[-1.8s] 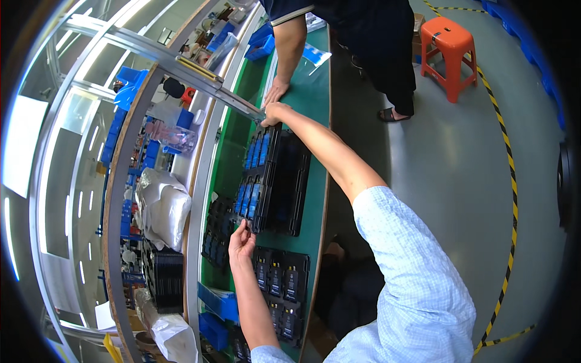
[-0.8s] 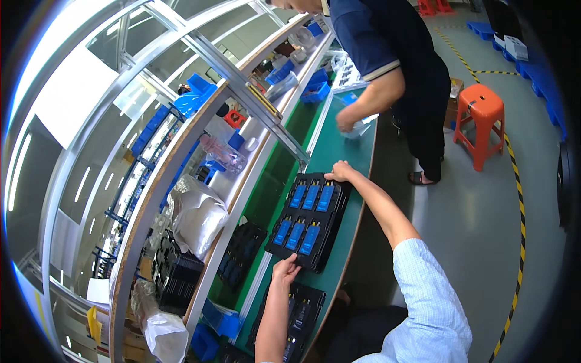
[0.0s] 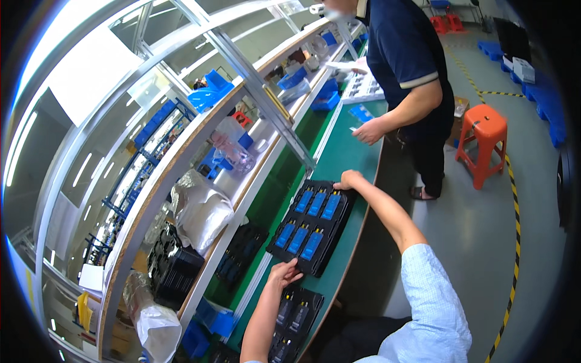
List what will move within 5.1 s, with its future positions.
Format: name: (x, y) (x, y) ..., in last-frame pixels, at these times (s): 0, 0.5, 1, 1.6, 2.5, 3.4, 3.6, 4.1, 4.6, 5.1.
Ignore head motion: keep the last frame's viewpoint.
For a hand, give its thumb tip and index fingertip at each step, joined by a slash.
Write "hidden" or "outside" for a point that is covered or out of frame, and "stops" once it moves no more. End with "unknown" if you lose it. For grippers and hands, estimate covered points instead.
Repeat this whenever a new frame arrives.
stack of black trays with blue-covered batteries: (310, 225) (306, 221) (289, 221) (288, 216) (304, 224) (300, 213) (296, 215) (290, 217) (285, 215) (302, 229)
left hand: (294, 260)/(290, 265) (284, 255)/(282, 259) (258, 258)/(261, 261) (256, 250)/(261, 257) (282, 260)/(283, 266) (269, 250)/(272, 256) (264, 249)/(267, 254) (256, 251)/(261, 258) (252, 251)/(256, 256) (283, 263)/(275, 264)
right hand: (332, 189)/(344, 181) (325, 174)/(331, 176) (310, 167)/(313, 170) (310, 163)/(316, 167) (338, 185)/(345, 186) (323, 168)/(326, 167) (315, 166)/(320, 167) (311, 163)/(315, 165) (308, 161)/(313, 161) (332, 189)/(339, 190)

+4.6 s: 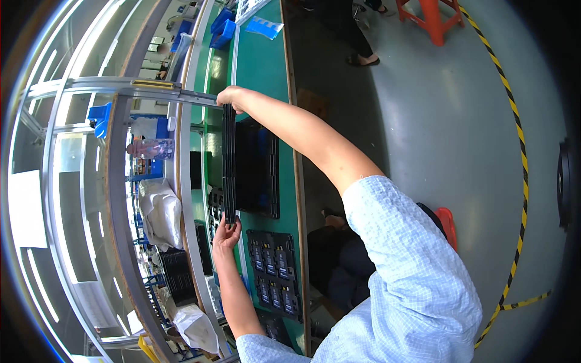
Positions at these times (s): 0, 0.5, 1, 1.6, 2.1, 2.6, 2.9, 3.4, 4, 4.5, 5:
stack of black trays with blue-covered batteries: (229, 164) (252, 168) stops
clear backing sheet of blue films: hidden hidden hidden (241, 285) (241, 285) (235, 276) (249, 269) (250, 275) (261, 270) (244, 284) (246, 299)
left hand: (221, 213)/(228, 215) (252, 209)/(250, 211) (269, 202)/(253, 200) (241, 286)/(237, 296) (236, 294)/(236, 294) (236, 286)/(229, 287) (252, 283)/(239, 284) (259, 287)/(242, 286) (259, 283)/(261, 279) (253, 288)/(259, 294) (253, 282)/(252, 284)
right hand: (214, 106)/(224, 100) (255, 115)/(265, 110) (265, 119)/(257, 114) (256, 268)/(257, 264) (259, 265)/(260, 261) (245, 263)/(252, 262) (254, 268)/(257, 267) (257, 275)/(253, 269) (256, 271)/(260, 268) (246, 272)/(249, 269) (259, 239)/(264, 238)

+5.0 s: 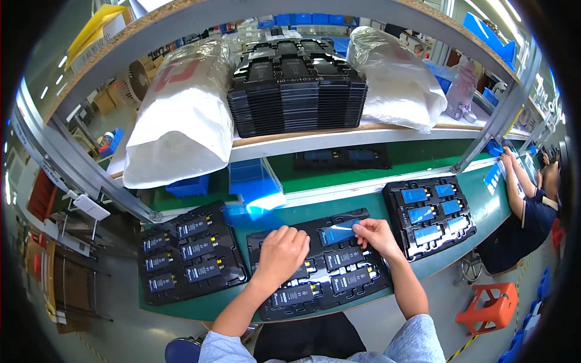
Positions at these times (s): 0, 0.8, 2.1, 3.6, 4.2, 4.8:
clear backing sheet of blue films: (254, 218) (280, 223) (286, 223) (334, 232) (272, 246) (282, 250)
left hand: (305, 239)/(301, 238) (311, 253)/(316, 240) (317, 257)/(323, 241) (331, 242)/(324, 243) (306, 278)/(311, 266) (306, 283)/(317, 264)
right hand: (356, 227)/(355, 231) (350, 232)/(350, 234) (347, 235)/(353, 232) (351, 235)/(348, 234) (361, 250)/(363, 256) (357, 253)/(360, 259)

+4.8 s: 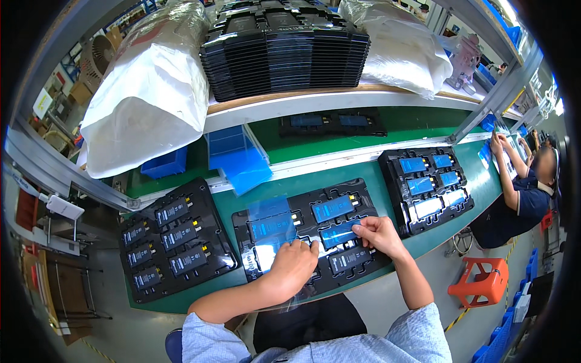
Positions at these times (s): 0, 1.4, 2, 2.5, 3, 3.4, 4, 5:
clear backing sheet of blue films: (272, 229) (279, 227) (357, 249) (357, 263) (354, 274) (270, 274) (269, 273) (274, 268)
left hand: (301, 264)/(312, 242) (310, 260)/(322, 241) (345, 272)/(355, 230) (342, 278)/(345, 244) (348, 274)/(344, 250) (318, 286)/(314, 276) (315, 287)/(326, 267) (317, 286)/(332, 267)
right hand: (354, 228)/(358, 234) (354, 230)/(361, 228) (367, 266)/(362, 265) (368, 284)/(371, 271) (380, 272)/(380, 267) (376, 243)/(376, 250) (363, 251)/(365, 254) (361, 252)/(364, 253)

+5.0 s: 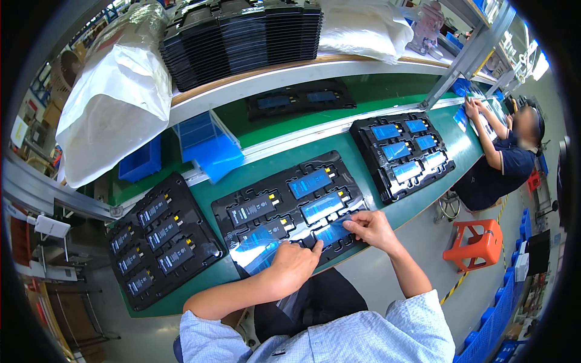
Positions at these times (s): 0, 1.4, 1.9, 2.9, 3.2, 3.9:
clear backing sheet of blue films: (261, 252) (322, 289) (310, 292) (277, 314) (282, 312) (282, 310)
blue protective film strip: hidden hidden hidden (303, 230) (290, 249) (288, 251)
left hand: (307, 265)/(318, 243) (310, 310)/(307, 293) (301, 299)/(298, 296) (270, 291)/(255, 277) (274, 287)/(264, 273) (279, 282)/(267, 272)
right hand: (345, 224)/(349, 226) (337, 305)/(335, 299) (325, 293)/(330, 270) (320, 224)/(320, 225) (307, 240)/(308, 241) (302, 242)/(304, 242)

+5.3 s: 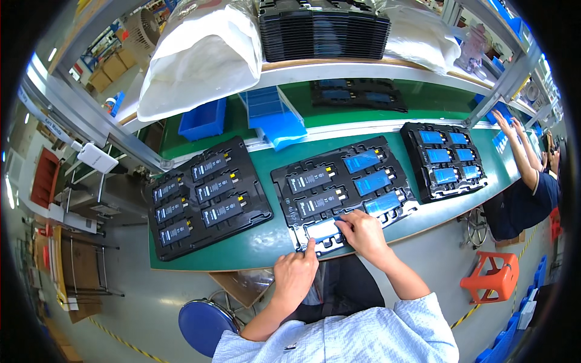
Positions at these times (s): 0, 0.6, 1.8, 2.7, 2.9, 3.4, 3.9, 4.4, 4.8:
clear backing sheet of blue films: (315, 286) (318, 285) (316, 285) (317, 287) (316, 287) (313, 288) (332, 269) (336, 275) (336, 265)
left hand: (314, 257)/(312, 242) (316, 256)/(312, 242) (318, 257)/(308, 241) (315, 258)/(314, 241) (315, 258)/(313, 242) (307, 271)/(308, 252) (327, 284)/(320, 261) (327, 279)/(327, 272) (326, 271)/(325, 261)
right hand: (340, 225)/(344, 221) (338, 221)/(342, 225) (343, 220)/(345, 223) (341, 221)/(345, 221) (341, 221)/(345, 221) (348, 252)/(359, 249) (345, 276)/(343, 273) (349, 277)/(353, 269) (349, 263)/(350, 259)

